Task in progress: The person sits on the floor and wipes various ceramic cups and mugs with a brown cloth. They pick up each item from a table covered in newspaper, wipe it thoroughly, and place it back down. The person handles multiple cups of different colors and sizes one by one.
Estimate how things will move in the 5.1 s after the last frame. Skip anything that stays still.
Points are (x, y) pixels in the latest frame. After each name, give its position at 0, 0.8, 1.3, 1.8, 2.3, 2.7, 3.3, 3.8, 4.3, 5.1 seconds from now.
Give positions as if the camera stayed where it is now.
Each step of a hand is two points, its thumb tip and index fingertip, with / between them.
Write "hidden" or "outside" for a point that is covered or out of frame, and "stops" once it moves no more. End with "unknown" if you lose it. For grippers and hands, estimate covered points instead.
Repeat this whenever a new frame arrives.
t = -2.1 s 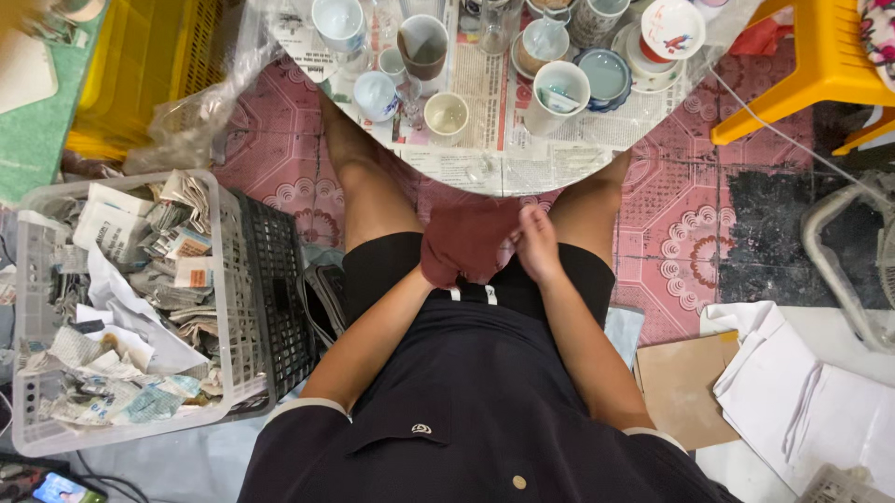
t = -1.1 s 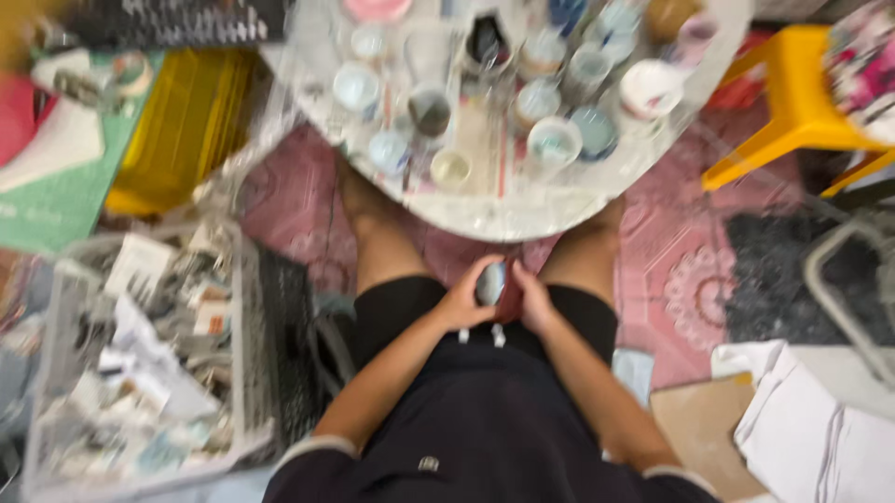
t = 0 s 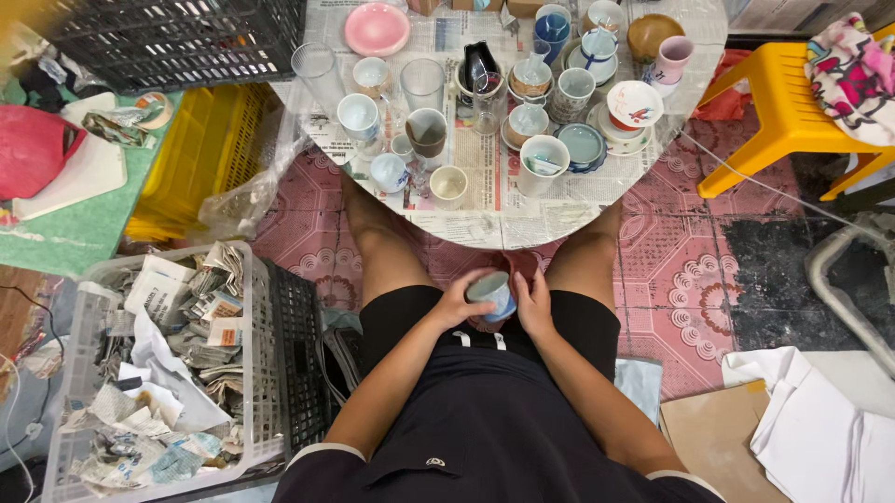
brown cloth: (520, 268) (478, 264) (533, 214) (554, 241) (548, 231) (529, 229) (536, 222) (539, 217) (478, 219) (495, 248)
blue ceramic cup: (491, 296) (491, 248) (491, 204) (488, 135) (495, 136) (492, 140) (487, 130) stops
cream ribbed cup: (447, 184) (447, 184) (447, 184) (447, 184) (447, 184) (447, 184) (442, 175) (441, 194) (454, 269) (485, 224)
left hand: (492, 309)/(491, 272) (457, 275)/(478, 265) (504, 240)/(480, 190) (471, 164)/(499, 128) (480, 164)/(503, 138) (487, 158)/(502, 139) (456, 203)/(458, 185) (439, 215)/(450, 205) (456, 220)/(460, 217) (463, 239)/(468, 231)
right hand: (513, 275)/(513, 261) (480, 310)/(474, 294) (570, 211)/(554, 212) (600, 208)/(581, 211) (603, 210)/(583, 218) (580, 208)/(562, 217) (573, 189)/(556, 186) (581, 183)/(559, 174) (499, 258)/(481, 253) (504, 254)/(503, 237)

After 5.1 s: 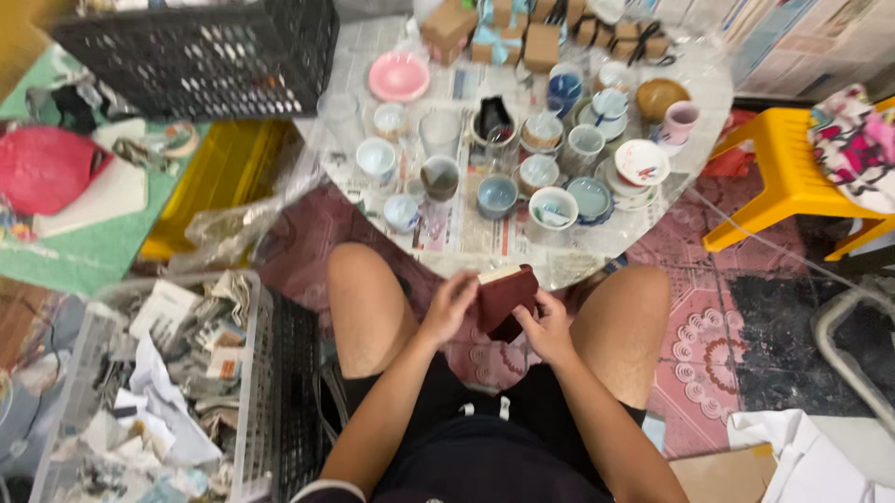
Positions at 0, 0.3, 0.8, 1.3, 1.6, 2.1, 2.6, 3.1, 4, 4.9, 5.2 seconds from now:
brown cloth: (506, 300) (502, 297) (495, 304) (509, 301) (526, 308) (515, 291) (517, 288) (490, 302) (509, 297) (505, 308) (503, 324)
cream ribbed cup: (496, 275) (487, 276) (481, 277) (490, 284) (507, 277) (494, 269) (498, 267) (471, 269) (480, 283) (508, 287) (500, 301)
left hand: (475, 290)/(479, 282) (470, 279)/(488, 276) (470, 284)/(482, 276) (495, 318)/(504, 275) (500, 283)/(502, 265) (483, 273)/(491, 266) (500, 300)/(502, 255) (479, 286)/(476, 257) (477, 280)/(480, 271) (484, 279)/(497, 280) (486, 287)/(501, 293)
right hand: (515, 307)/(514, 290) (503, 317)/(503, 297) (491, 319)/(485, 298) (517, 297)/(507, 301) (523, 310)/(523, 296) (503, 310)/(504, 295) (518, 284)/(511, 291) (497, 309)/(503, 284) (494, 322)/(498, 292) (517, 310)/(504, 290) (511, 329)/(494, 303)

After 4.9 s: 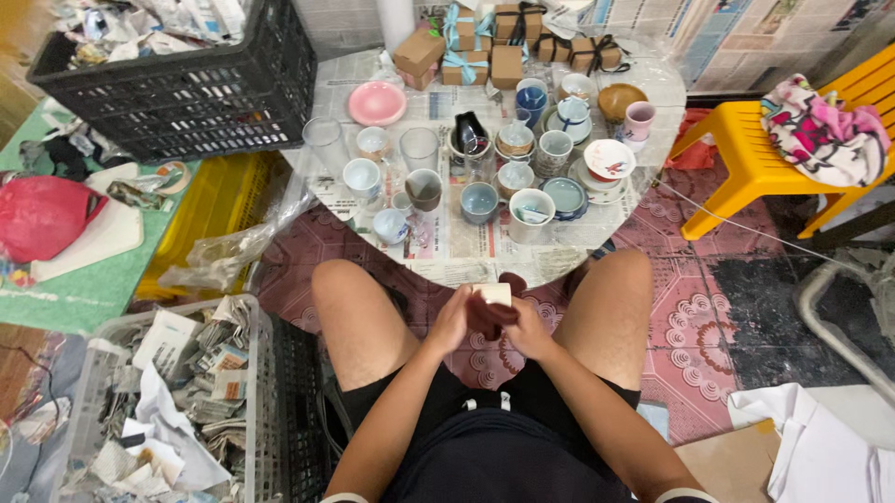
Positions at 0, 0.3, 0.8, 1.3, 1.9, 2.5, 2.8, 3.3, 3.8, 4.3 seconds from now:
brown cloth: (491, 314) (489, 330) (493, 331) (503, 325) (498, 326) (512, 330) (506, 341) (496, 332) (530, 330) (498, 371)
cream ribbed cup: (494, 295) (486, 308) (487, 301) (498, 293) (491, 300) (489, 310) (492, 321) (489, 310) (504, 306) (491, 325)
left hand: (467, 287)/(481, 288) (471, 296)/(487, 300) (485, 319)/(479, 288) (480, 301)/(479, 281) (483, 316)/(482, 291) (486, 336)/(483, 292) (482, 310)/(484, 315) (483, 316)/(482, 308) (499, 334)/(490, 304) (474, 334)/(481, 314)
right hand: (503, 315)/(489, 297) (498, 334)/(478, 310) (507, 309)/(496, 323) (512, 303)/(498, 314) (509, 319)/(491, 317) (520, 306)/(506, 307) (492, 349)/(485, 334) (498, 327)/(485, 321) (537, 319)/(530, 315) (493, 353)/(485, 338)

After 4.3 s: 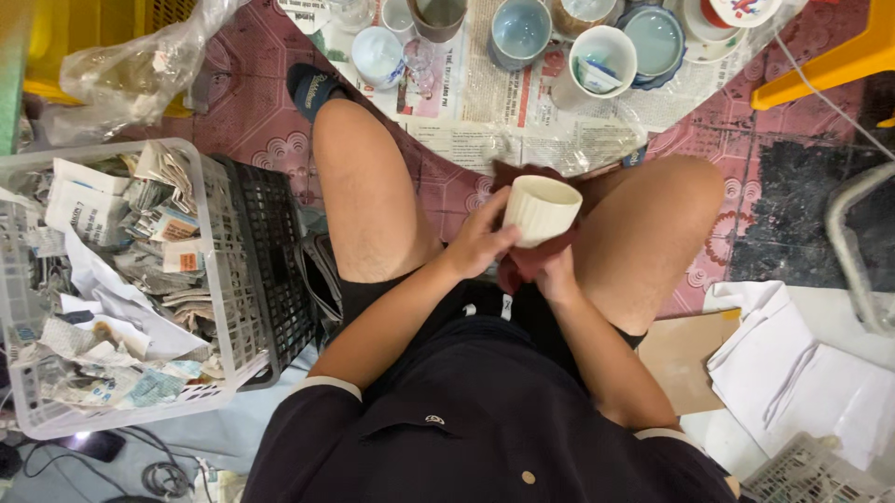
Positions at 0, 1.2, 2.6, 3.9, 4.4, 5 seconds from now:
brown cloth: (531, 257) (557, 210) (590, 168) (535, 209) (495, 207) (568, 213)
cream ribbed cup: (540, 210) (531, 217) outside (545, 4) stops
small clear glass: (422, 67) (422, 67) (422, 67) (406, 63) (411, 74) (509, 199)
left hand: (520, 225)/(530, 193) (523, 188)/(532, 214) (568, 29)/(551, 15) (421, 62)/(388, 46) (420, 81)/(400, 48) (529, 224)/(521, 193)
right hand: (532, 240)/(521, 212) (521, 236)/(549, 181) (626, 173)/(574, 142) (570, 213)/(524, 176) (548, 198)/(485, 159) (557, 249)/(550, 232)

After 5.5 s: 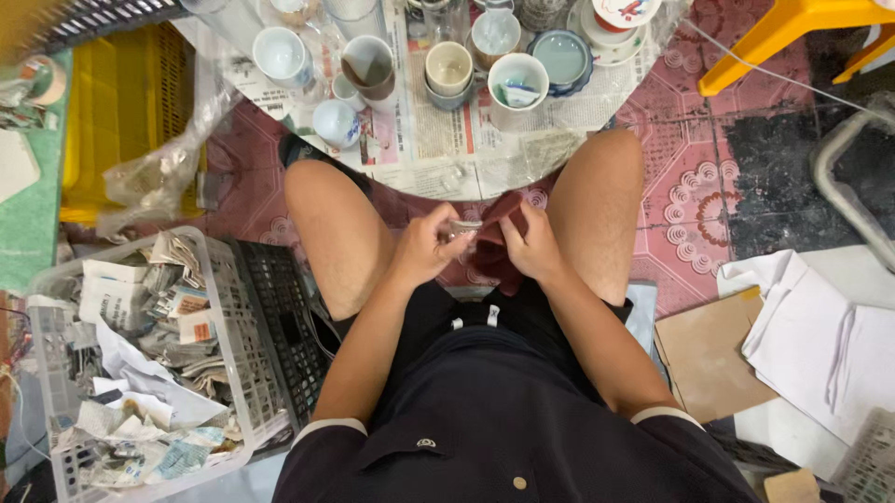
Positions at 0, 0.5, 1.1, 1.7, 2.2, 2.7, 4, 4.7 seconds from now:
brown cloth: (501, 238) (502, 227) (506, 213) (501, 214) (473, 258) (434, 280) (440, 271) (455, 263)
small clear glass: (463, 228) (465, 227) (469, 217) (463, 218) (448, 268) (408, 309) (411, 302) (423, 286)
left hand: (469, 236)/(458, 233) (479, 236)/(473, 220) (455, 207)/(460, 234) (459, 233)/(463, 210) (429, 269)/(440, 284) (387, 343)/(386, 336) (396, 345)/(391, 332) (402, 316)/(404, 314)
right hand: (502, 215)/(495, 211) (505, 214)/(494, 211) (502, 214)/(493, 208) (503, 201)/(497, 200) (473, 249)/(464, 255) (435, 283)/(426, 277) (449, 271)/(441, 275) (463, 274)/(453, 250)

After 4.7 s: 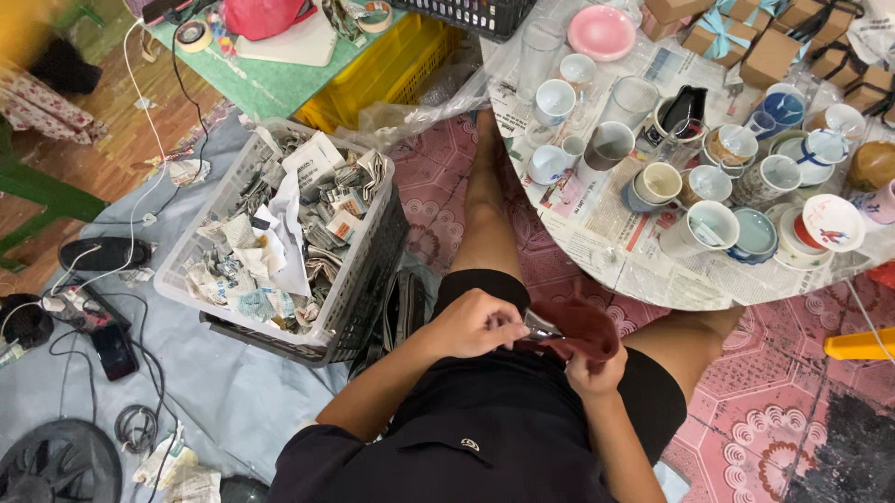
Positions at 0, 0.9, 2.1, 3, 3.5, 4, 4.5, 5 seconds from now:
brown cloth: (578, 330) (519, 351) (586, 358) (605, 345) (598, 351) (587, 348) (591, 348) (599, 352)
small clear glass: (540, 328) (512, 335) (577, 341) (583, 332) (577, 334) (567, 331) (575, 336) (577, 338)
left hand: (523, 334)/(517, 335) (512, 344)/(540, 326) (572, 352)/(590, 326) (580, 325)/(558, 330) (563, 340)/(552, 337) (561, 346)/(549, 338) (563, 332)/(546, 346) (562, 352)/(562, 329)
right hand: (579, 342)/(582, 320) (510, 357)/(510, 322) (617, 331)/(602, 331) (618, 342)/(615, 334) (617, 342)/(619, 336) (607, 335)/(607, 331) (616, 336)/(617, 334) (618, 334)/(618, 331)

